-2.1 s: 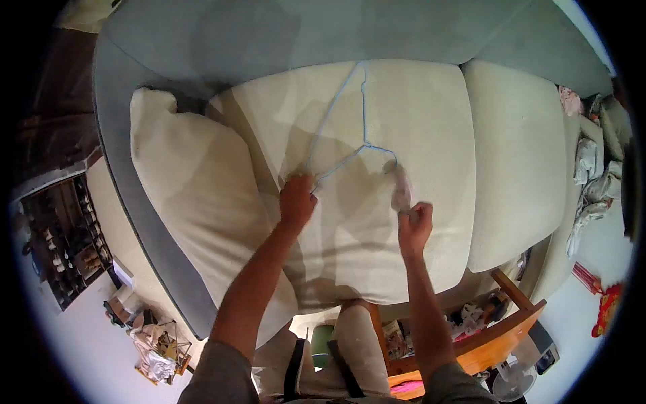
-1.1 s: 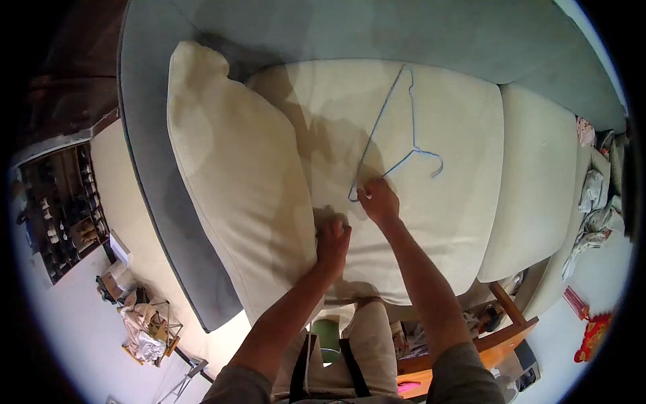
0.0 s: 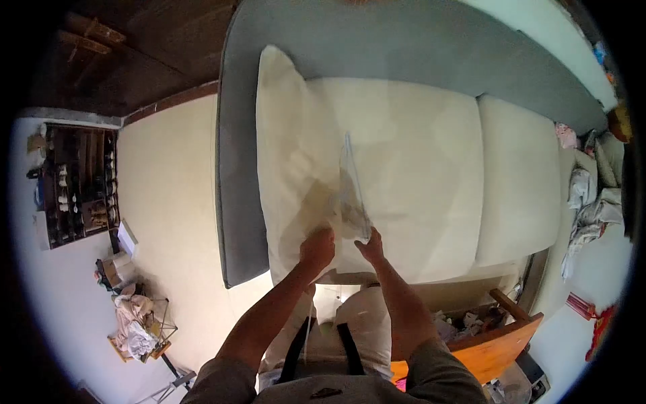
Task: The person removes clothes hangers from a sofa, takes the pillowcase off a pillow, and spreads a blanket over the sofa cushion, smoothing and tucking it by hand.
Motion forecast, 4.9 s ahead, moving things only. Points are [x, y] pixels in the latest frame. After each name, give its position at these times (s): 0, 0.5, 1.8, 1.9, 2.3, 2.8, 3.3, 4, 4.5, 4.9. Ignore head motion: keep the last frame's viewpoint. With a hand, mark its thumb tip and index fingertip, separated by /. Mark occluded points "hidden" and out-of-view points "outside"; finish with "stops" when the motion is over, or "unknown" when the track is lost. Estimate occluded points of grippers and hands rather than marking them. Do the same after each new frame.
blue wire clothes hanger: [349, 187] [362, 201] [102, 232] [93, 240] [88, 275] [88, 306] [106, 324] [129, 323] hidden hidden
small pale sock: hidden hidden [127, 282] [115, 288] [101, 293] [104, 319] [119, 344] [127, 324] [120, 342] hidden
left hand: [332, 241]/[331, 237] [336, 246]/[334, 245] [137, 278]/[132, 273] [123, 285]/[119, 281] [105, 289]/[104, 286] [107, 317]/[106, 317] [120, 341]/[124, 345] [131, 325]/[133, 328] [128, 351]/[129, 355] [153, 386]/[157, 394]
right hand: [357, 241]/[373, 226] [354, 246]/[355, 235] [142, 274]/[143, 269] [129, 275]/[129, 271] [106, 285]/[105, 284] [102, 310]/[100, 309] [112, 327]/[110, 322] [131, 319]/[127, 314] [129, 350]/[129, 350] [154, 386]/[158, 389]

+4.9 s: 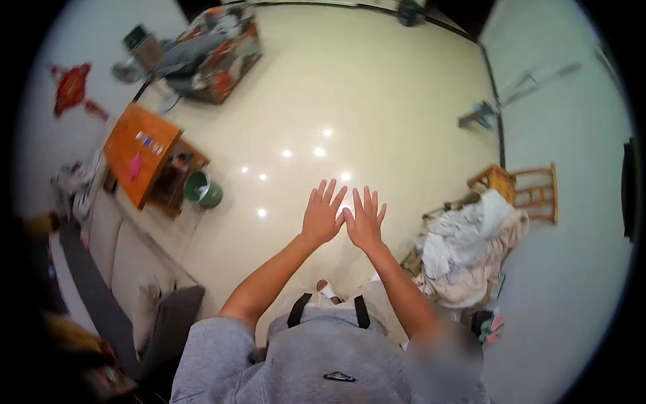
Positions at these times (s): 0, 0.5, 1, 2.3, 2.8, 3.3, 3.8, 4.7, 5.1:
large beige pillow: [145, 311] [145, 311] [145, 311] [155, 318] [135, 293] [119, 237] [100, 197] [90, 149] [93, 157]

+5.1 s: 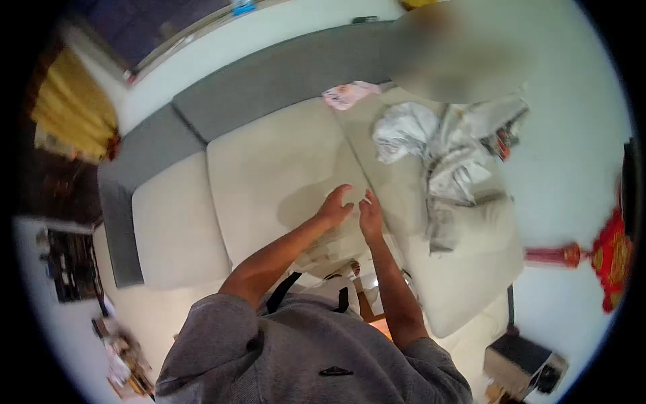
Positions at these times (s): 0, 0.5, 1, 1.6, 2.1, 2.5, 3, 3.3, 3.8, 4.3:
tiny white scrap: hidden hidden [249, 145] hidden hidden hidden [261, 198] [286, 206] [377, 239] [396, 281]
left hand: [352, 205]/[350, 187] [254, 194]/[245, 181] [253, 167]/[250, 160] [258, 155]/[254, 150] [262, 165]/[262, 166] [266, 180]/[266, 180] [263, 194]/[265, 196] [287, 200]/[294, 203] [372, 239]/[372, 240] [389, 278]/[397, 274]
right hand: [361, 203]/[368, 190] [267, 191]/[269, 180] [274, 154]/[275, 149] [278, 142]/[279, 135] [278, 144]/[278, 143] [271, 179]/[271, 178] [265, 204]/[264, 202] [285, 213]/[285, 212] [377, 243]/[377, 241] [391, 282]/[391, 281]

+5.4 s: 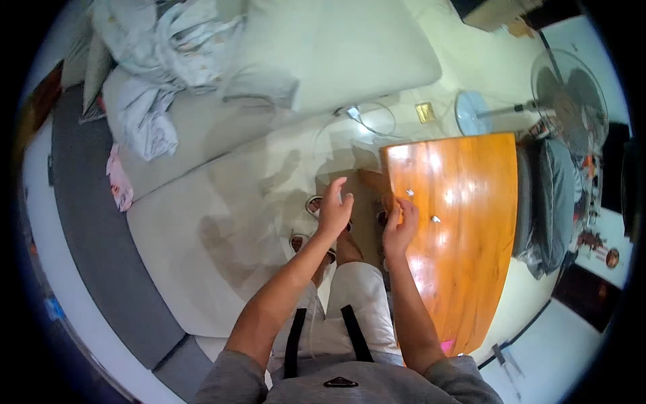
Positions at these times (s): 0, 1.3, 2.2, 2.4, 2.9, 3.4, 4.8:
white floral patterned blanket: [161, 30] [161, 30] [117, 124] [129, 171] [142, 181] [154, 170] [207, 304]
left hand: [348, 194]/[344, 179] [143, 123]/[127, 122] [108, 318]/[102, 301] [126, 370]/[118, 356] [168, 361]/[158, 361] [150, 366]/[145, 364] outside
right hand: [397, 208]/[400, 198] [164, 68]/[167, 39] [88, 230]/[98, 235] [93, 312]/[92, 303] [156, 365]/[156, 360] [111, 271]/[117, 277] [195, 390]/[189, 387]

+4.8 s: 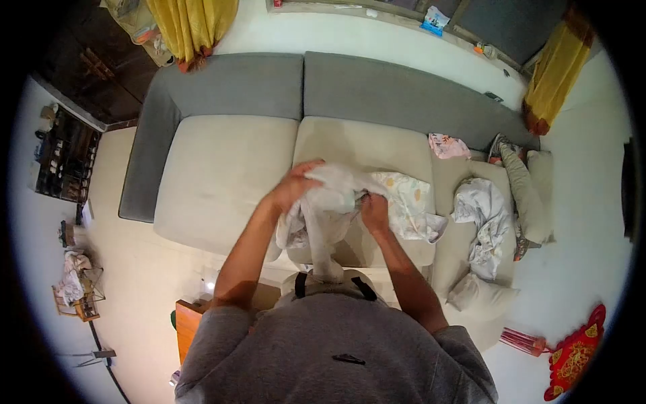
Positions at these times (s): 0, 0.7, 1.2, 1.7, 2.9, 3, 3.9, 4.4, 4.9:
white floral patterned blanket: [363, 202] [385, 194] [378, 197] [332, 209] [344, 209] [343, 208] [321, 212] [315, 215] [320, 213]
left hand: [322, 185]/[326, 167] [344, 166]/[345, 154] [360, 188]/[353, 160] [286, 199]/[292, 190] [285, 213]/[282, 202] [277, 217]/[274, 207] [243, 220]/[242, 212] [247, 198]/[247, 191] [249, 213]/[252, 203]
right hand: [363, 198]/[362, 187] [373, 170]/[382, 143] [365, 169]/[361, 160] [314, 197]/[317, 187] [291, 210]/[289, 191] [296, 209]/[290, 195] [274, 208]/[269, 196] [251, 203]/[254, 190] [268, 194]/[273, 194]

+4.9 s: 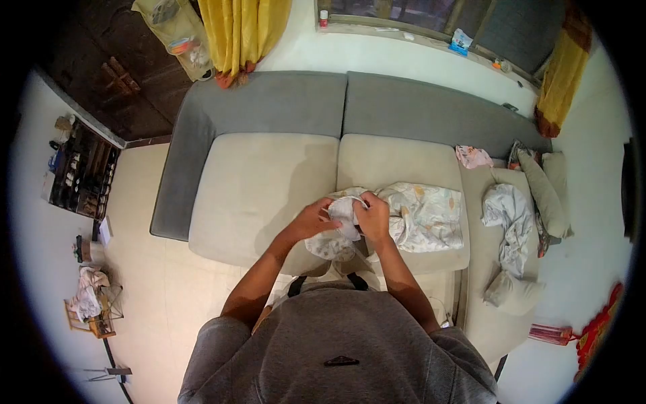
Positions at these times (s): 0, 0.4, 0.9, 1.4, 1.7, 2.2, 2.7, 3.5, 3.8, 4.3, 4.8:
white floral patterned blanket: [396, 217] [392, 218] [394, 219] [391, 220] [391, 219] [367, 218] [310, 219] [354, 213] [360, 216] [314, 208] [291, 210]
left hand: [339, 219]/[338, 210] [320, 196]/[322, 189] [323, 208]/[320, 205] [337, 212]/[332, 208] [344, 232]/[340, 223] [306, 192]/[305, 192] [263, 201]/[255, 176] [291, 219]/[303, 208] [288, 208]/[288, 201] [245, 192]/[247, 187] [196, 164]/[196, 161]
right hand: [357, 200]/[361, 200] [347, 211]/[348, 200] [358, 196]/[358, 193] [346, 206]/[347, 200] [351, 197]/[350, 191] [367, 191]/[365, 184] [304, 191]/[311, 187] [295, 220]/[307, 197] [296, 208]/[301, 197] [270, 219]/[275, 212] [305, 265]/[304, 264]

